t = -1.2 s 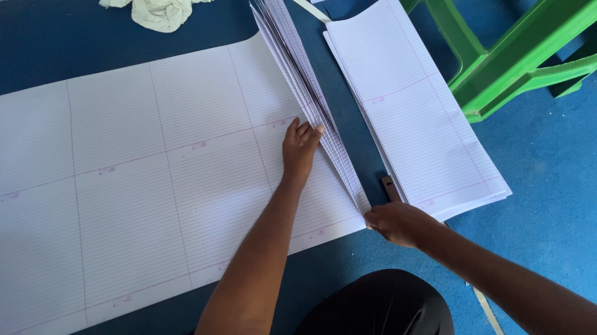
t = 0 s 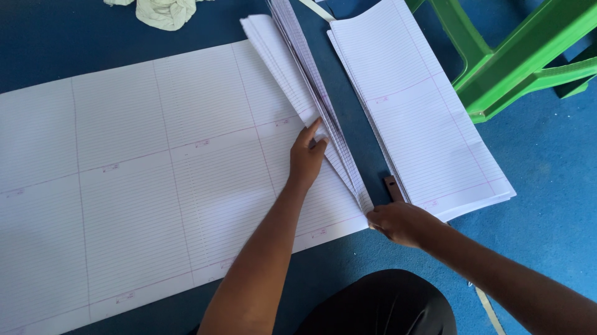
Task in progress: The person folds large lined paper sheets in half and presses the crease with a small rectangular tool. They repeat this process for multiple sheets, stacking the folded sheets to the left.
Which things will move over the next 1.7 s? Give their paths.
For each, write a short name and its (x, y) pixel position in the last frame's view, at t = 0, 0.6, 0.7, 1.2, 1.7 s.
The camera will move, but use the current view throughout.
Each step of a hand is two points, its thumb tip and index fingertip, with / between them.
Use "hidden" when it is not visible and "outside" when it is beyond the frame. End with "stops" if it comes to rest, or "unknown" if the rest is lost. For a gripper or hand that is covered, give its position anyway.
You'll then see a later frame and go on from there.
left hand: (327, 139)/(321, 118) (334, 135)/(328, 131) (334, 134)/(330, 130) (329, 135)/(326, 146) (323, 144)/(302, 114)

